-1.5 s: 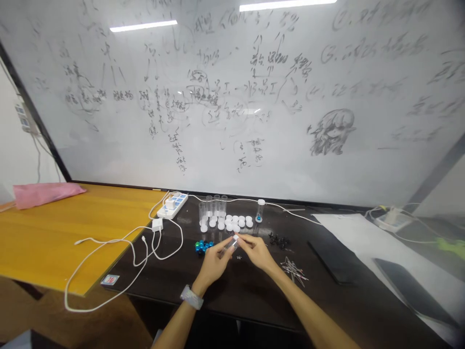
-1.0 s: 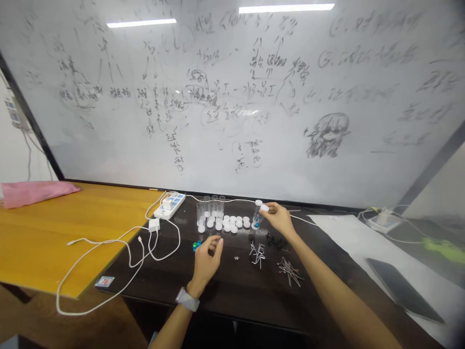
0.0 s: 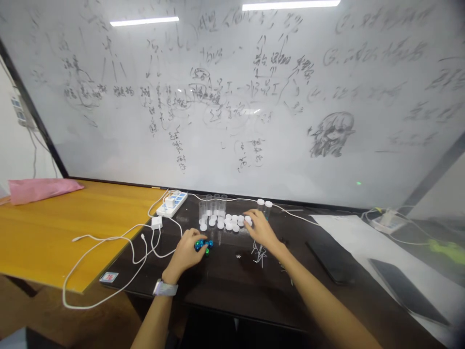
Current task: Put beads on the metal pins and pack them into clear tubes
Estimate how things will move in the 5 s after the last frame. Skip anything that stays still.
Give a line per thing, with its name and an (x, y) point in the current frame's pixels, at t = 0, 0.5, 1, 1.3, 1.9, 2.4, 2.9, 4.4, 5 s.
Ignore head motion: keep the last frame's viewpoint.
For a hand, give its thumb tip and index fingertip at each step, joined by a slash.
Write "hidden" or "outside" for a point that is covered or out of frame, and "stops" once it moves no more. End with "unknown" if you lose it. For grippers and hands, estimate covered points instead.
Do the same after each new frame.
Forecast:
green bead: (207, 251) (208, 249) (226, 245) (227, 249) (229, 250) (230, 250) (235, 253) (237, 253) (233, 250)
long metal pin with red tip: hidden hidden hidden hidden hidden (272, 241) (240, 242) (238, 243) (234, 240)
left hand: (206, 244)/(208, 238) (210, 250)/(212, 249) (225, 242)/(226, 241) (228, 245)/(229, 244) (231, 249)/(232, 246) (233, 252)/(233, 246) (236, 256)/(236, 250) (238, 257)/(239, 249) (235, 250)/(234, 245)
right hand: (246, 220)/(243, 214) (264, 229)/(260, 228) (287, 256)/(284, 257) (285, 256)/(288, 259) (282, 253)/(284, 254) (276, 237)/(274, 234) (245, 229)/(242, 227) (236, 242)/(235, 230) (240, 234)/(236, 225)

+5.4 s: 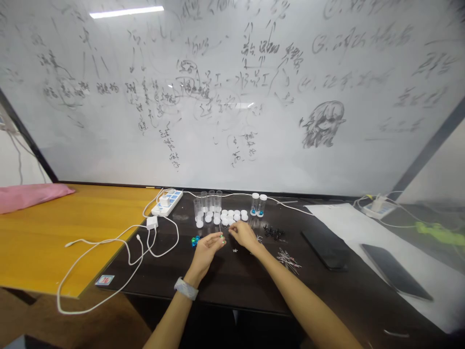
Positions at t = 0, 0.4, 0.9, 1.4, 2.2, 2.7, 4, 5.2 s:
left hand: (225, 240)/(223, 234) (224, 240)/(222, 234) (226, 241)/(225, 235) (228, 243)/(226, 236) (232, 248)/(229, 239) stops
right hand: (231, 231)/(230, 231) (225, 227)/(225, 230) (233, 235)/(232, 232) (234, 238)/(233, 236) (228, 237)/(227, 241) (228, 238)/(226, 241) (228, 240)/(225, 245) (255, 254)/(254, 253)

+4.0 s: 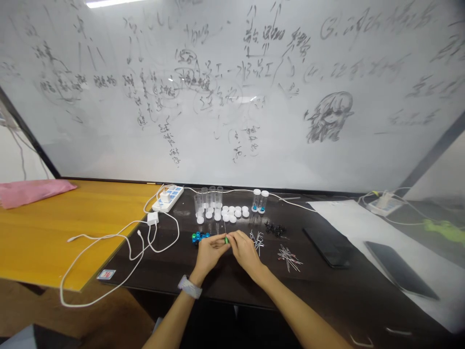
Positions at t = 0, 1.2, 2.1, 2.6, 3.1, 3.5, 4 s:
short silver metal pin: hidden (253, 249) (236, 237) stops
right hand: (228, 236)/(225, 241) (255, 250)/(255, 249) (239, 231)/(241, 237) (238, 234)/(240, 239) (238, 238)/(241, 240) (239, 237)/(237, 233) (237, 238)/(231, 239)

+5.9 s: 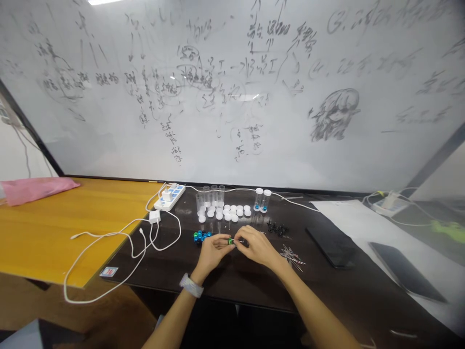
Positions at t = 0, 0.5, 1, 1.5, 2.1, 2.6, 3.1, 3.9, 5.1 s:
short silver metal pin: (235, 240) (235, 240) (236, 240) (235, 239) (236, 240) (235, 240) (234, 239) (233, 238) (246, 248)
left hand: (235, 247)/(232, 239) (236, 247)/(232, 239) (235, 246)/(232, 238) (235, 246)/(232, 238) (235, 247)/(231, 238) (235, 247)/(231, 238) (234, 246)/(231, 237) (232, 246)/(228, 238) (229, 238)/(226, 235)
right hand: (237, 241)/(237, 243) (237, 239)/(236, 240) (237, 239)/(236, 242) (237, 239)/(235, 241) (237, 240)/(236, 243) (235, 239)/(236, 245) (235, 239)/(238, 244) (238, 238)/(238, 242) (251, 247)/(251, 249)

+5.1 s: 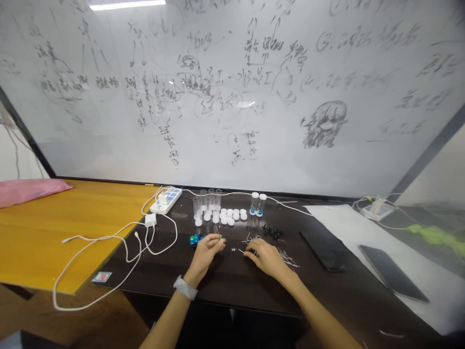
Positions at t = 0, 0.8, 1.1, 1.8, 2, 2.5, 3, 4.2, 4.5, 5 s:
small black piece: hidden (264, 230) (249, 226) (229, 238) (234, 236) (231, 236) (228, 238) stops
right hand: (246, 251)/(247, 252) (265, 231)/(264, 232) (252, 226)/(253, 227) (231, 236)/(226, 230) (235, 231)/(233, 236) (235, 234)/(233, 231) (227, 242)/(230, 236) (229, 233)/(229, 245) (227, 239)/(228, 237) (226, 243)/(230, 238)

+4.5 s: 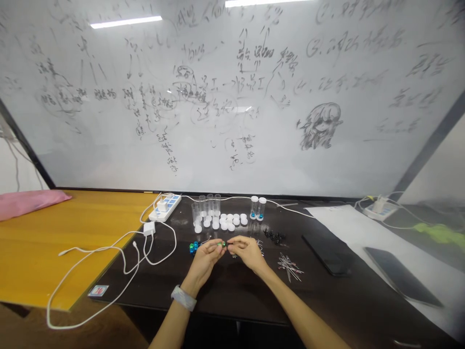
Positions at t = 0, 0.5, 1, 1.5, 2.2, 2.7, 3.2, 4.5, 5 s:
right hand: (228, 246)/(228, 243) (227, 250)/(230, 245) (228, 243)/(230, 248) (230, 241)/(232, 255) (232, 247)/(231, 250) (231, 251)/(230, 246) (231, 250)/(229, 250) stops

